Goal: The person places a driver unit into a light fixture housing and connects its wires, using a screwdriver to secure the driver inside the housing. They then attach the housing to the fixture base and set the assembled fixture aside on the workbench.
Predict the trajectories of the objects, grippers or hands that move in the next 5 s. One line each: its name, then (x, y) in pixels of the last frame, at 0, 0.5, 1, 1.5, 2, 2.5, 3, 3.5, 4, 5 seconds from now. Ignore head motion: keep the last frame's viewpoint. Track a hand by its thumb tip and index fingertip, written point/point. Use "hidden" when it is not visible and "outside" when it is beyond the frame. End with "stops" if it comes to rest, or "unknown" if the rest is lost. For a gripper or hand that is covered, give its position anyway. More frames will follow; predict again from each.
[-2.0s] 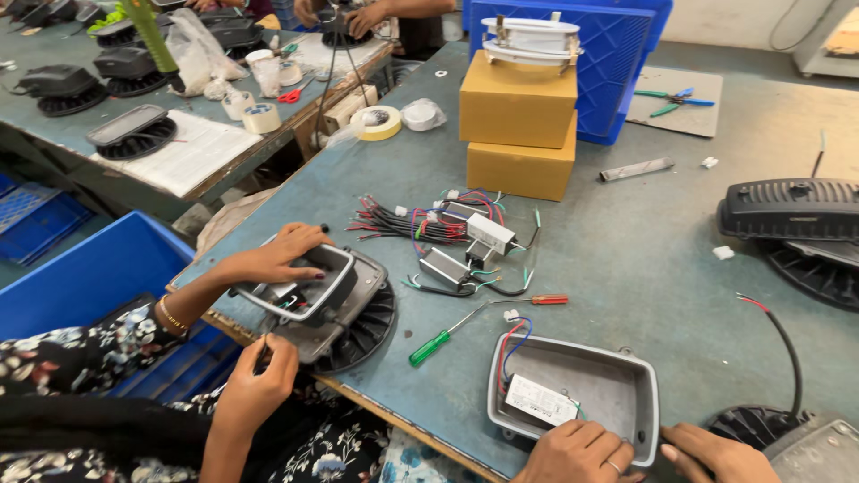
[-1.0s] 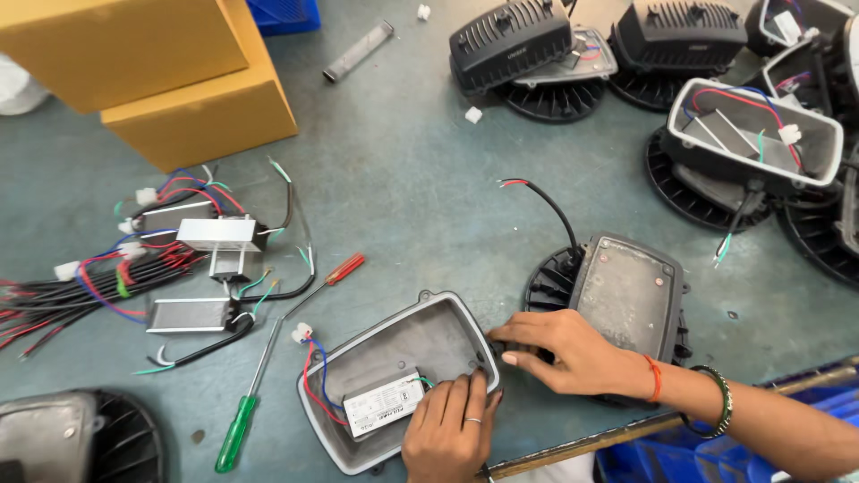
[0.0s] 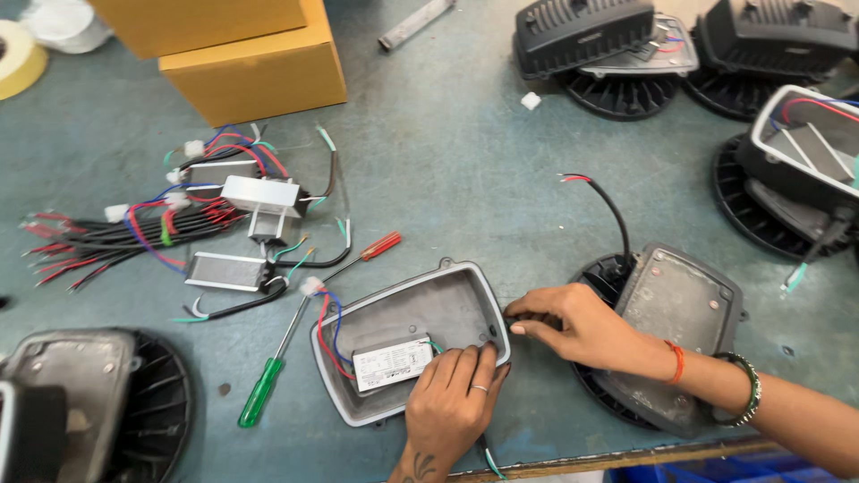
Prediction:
grey fixture housing with white driver: (409, 343) (409, 341) (408, 339) (410, 332) (412, 330) (407, 328) (403, 320) (409, 338) (362, 366) (374, 371)
small black cable gland nut: (511, 319) (513, 320) (507, 274) (496, 275) (495, 267) (495, 257) stops
black cable with red wire tip: (612, 207) (612, 207) (612, 207) (612, 207) (612, 207) (612, 207) (543, 298) (534, 352) (518, 329) (517, 334)
left hand: (502, 368)/(489, 346) (499, 365)/(485, 346) (497, 365)/(484, 343) (497, 364)/(485, 342) (497, 364)/(487, 341) (500, 363)/(487, 338) (496, 345)/(484, 320) (495, 389)/(483, 362) (452, 402)/(430, 381) (471, 408)/(449, 385)
right hand: (518, 331)/(507, 311) (512, 337)/(500, 315) (509, 288)/(501, 268) (507, 288)/(489, 271) (504, 260)/(484, 240) (590, 195)/(587, 166) (540, 295)/(529, 283) (544, 350)/(532, 349) (518, 333)/(516, 324) (517, 335)/(514, 328)

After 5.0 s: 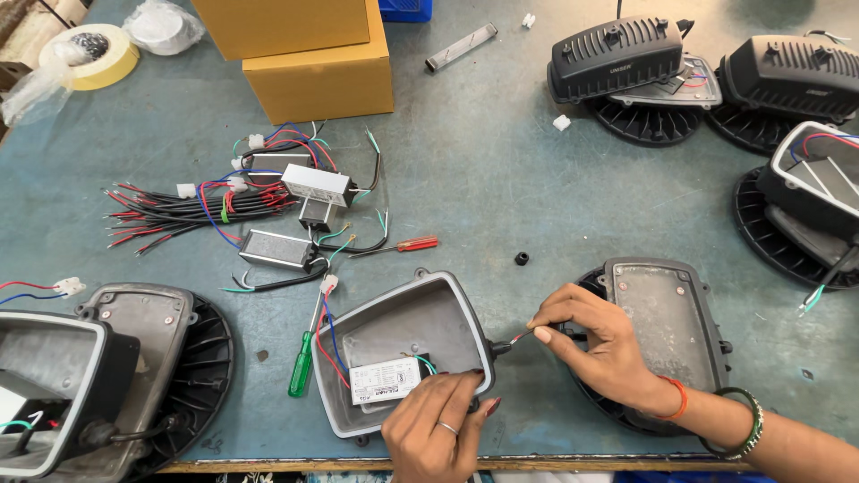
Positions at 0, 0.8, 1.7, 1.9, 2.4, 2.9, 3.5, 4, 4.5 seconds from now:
left hand: (491, 397)/(471, 372) (495, 392)/(478, 368) (497, 397)/(481, 372) (496, 399)/(479, 371) (495, 402)/(478, 373) (491, 392)/(473, 369) (488, 390)/(473, 367) (502, 382)/(483, 360) (506, 383)/(489, 359)

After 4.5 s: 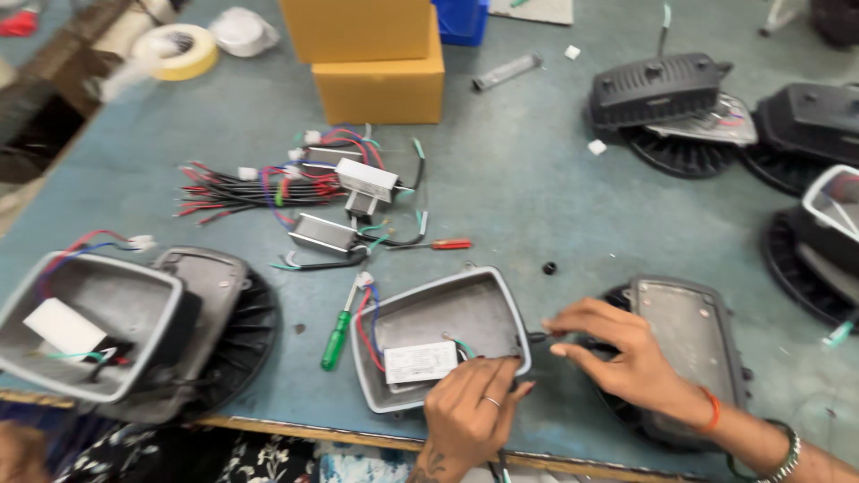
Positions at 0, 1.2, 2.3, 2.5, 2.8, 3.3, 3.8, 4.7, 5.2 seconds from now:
grey fixture housing with white driver: (442, 339) (447, 330) (450, 329) (451, 330) (452, 333) (456, 331) (472, 311) (442, 314) (415, 311)
black cable with red wire tip: (557, 334) (561, 329) (560, 330) (564, 327) (559, 333) (554, 336) (571, 312) (544, 321) (557, 308)
left hand: (526, 383)/(512, 357) (524, 370)/(515, 348) (529, 375)/(518, 352) (525, 379)/(513, 358) (525, 377)/(510, 355) (214, 387)/(206, 365) (134, 410)/(147, 390) (498, 355)/(500, 335) (478, 346)/(475, 328)
right hand: (562, 350)/(553, 325) (570, 342)/(563, 326) (571, 343)/(565, 321) (575, 334)/(576, 318) (578, 342)/(572, 324) (561, 342)/(557, 331) (562, 313)/(559, 298) (560, 329)/(557, 320) (571, 317)/(570, 306)

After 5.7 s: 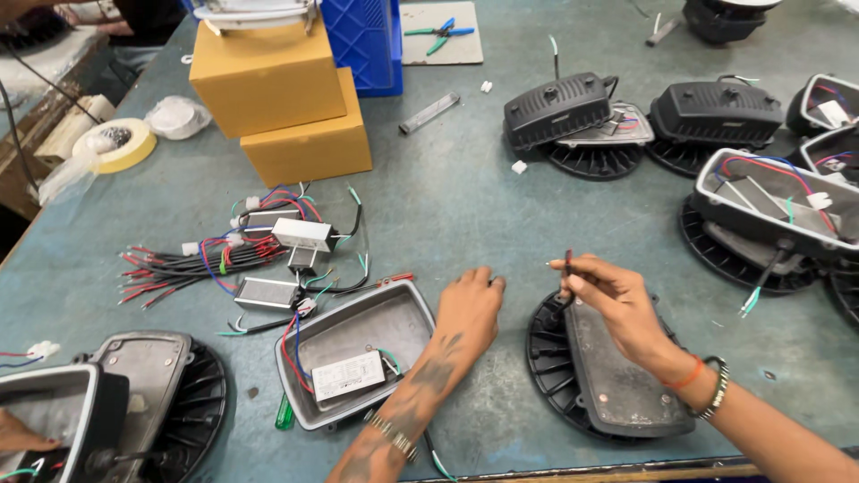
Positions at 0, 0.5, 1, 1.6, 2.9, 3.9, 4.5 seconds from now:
small black cable gland nut: (495, 282) (515, 306) (476, 356) (487, 360) (504, 362) (508, 355) hidden
black cable with red wire tip: (568, 272) (542, 287) (524, 340) (530, 344) (525, 353) (525, 351) (511, 362)
left hand: (488, 307)/(500, 285) (513, 315)/(515, 299) (475, 367)/(473, 342) (491, 371)/(488, 345) (506, 375)/(501, 350) (505, 369)/(488, 329) (467, 382)/(448, 350)
right hand: (571, 282)/(554, 269) (547, 302)/(535, 281) (535, 347)/(516, 331) (541, 351)/(527, 338) (525, 367)/(513, 344) (532, 360)/(522, 343) (530, 359)/(516, 347)

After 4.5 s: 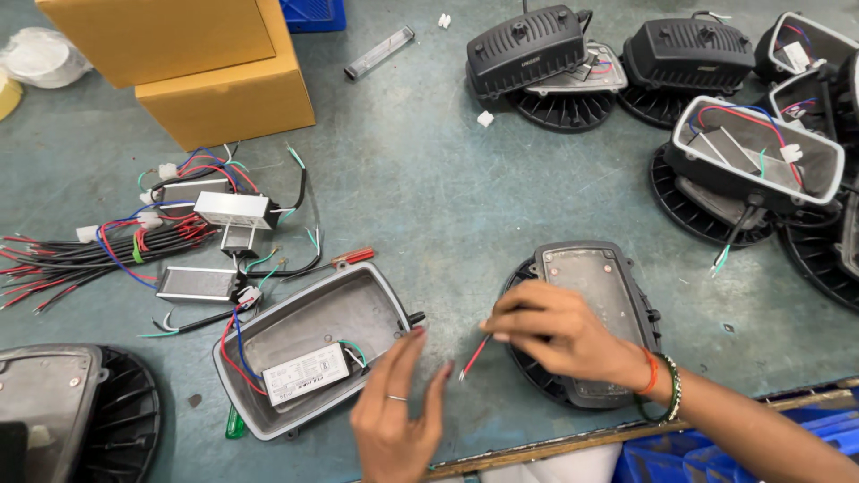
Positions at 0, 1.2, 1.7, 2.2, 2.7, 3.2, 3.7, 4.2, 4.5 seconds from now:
grey fixture housing with white driver: (314, 350) (321, 349) (324, 353) (339, 345) (350, 351) (350, 349) (356, 348) stops
black cable with red wire tip: (486, 339) (529, 287) (473, 326) (480, 329) (480, 334) (469, 330) (480, 326) stops
left hand: (440, 364)/(419, 335) (412, 355)/(403, 335) (409, 374)/(407, 370) (416, 372)/(409, 375) (432, 368)/(423, 375) (437, 369)/(429, 372) (446, 366)/(442, 362) (450, 359)/(449, 350) (446, 353)/(446, 343)
right hand: (505, 334)/(491, 323) (539, 289)/(528, 279) (481, 333)/(469, 322) (484, 333)/(479, 323) (482, 337)/(479, 322) (480, 340)/(470, 326) (483, 344)/(470, 311) (508, 319)/(495, 309) (491, 319)/(493, 314)

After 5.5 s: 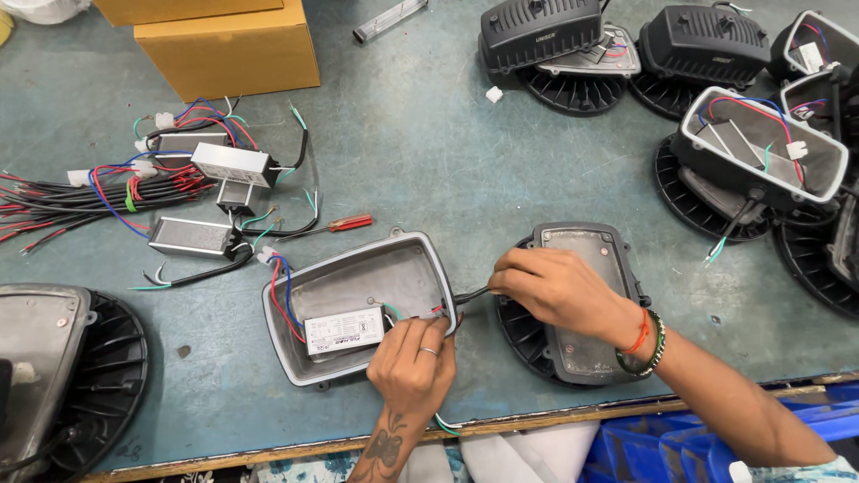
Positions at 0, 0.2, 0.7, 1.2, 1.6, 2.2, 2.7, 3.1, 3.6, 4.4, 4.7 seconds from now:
grey fixture housing with white driver: (358, 309) (361, 310) (360, 311) (364, 307) (367, 309) (372, 304) (372, 302) (372, 303) (399, 311) (370, 303) (368, 301)
small black cable gland nut: hidden hidden hidden hidden hidden hidden (522, 264) (506, 268) (478, 283) (473, 284) (470, 286)
black cable with red wire tip: (481, 291) (480, 292) (472, 297) (484, 286) (476, 289) (490, 277) (494, 273) (488, 277) (470, 288) (465, 288) (462, 290)
left hand: (442, 328)/(443, 318) (443, 329)/(446, 318) (442, 329)/(446, 317) (448, 327)/(449, 313) (452, 324)/(452, 309) (457, 320)/(458, 305) (462, 325)/(445, 306) (437, 331)/(439, 314) (435, 331)/(439, 312) (430, 339)/(437, 313) (426, 339)/(432, 312)
right hand: (499, 295)/(496, 283) (509, 293)/(492, 281) (480, 302)/(478, 292) (501, 290)/(498, 275) (486, 290)/(486, 281) (516, 289)/(501, 260) (535, 273)/(525, 257) (514, 277)/(508, 263) (484, 292)/(480, 280) (487, 289)/(478, 276) (481, 294)/(472, 276)

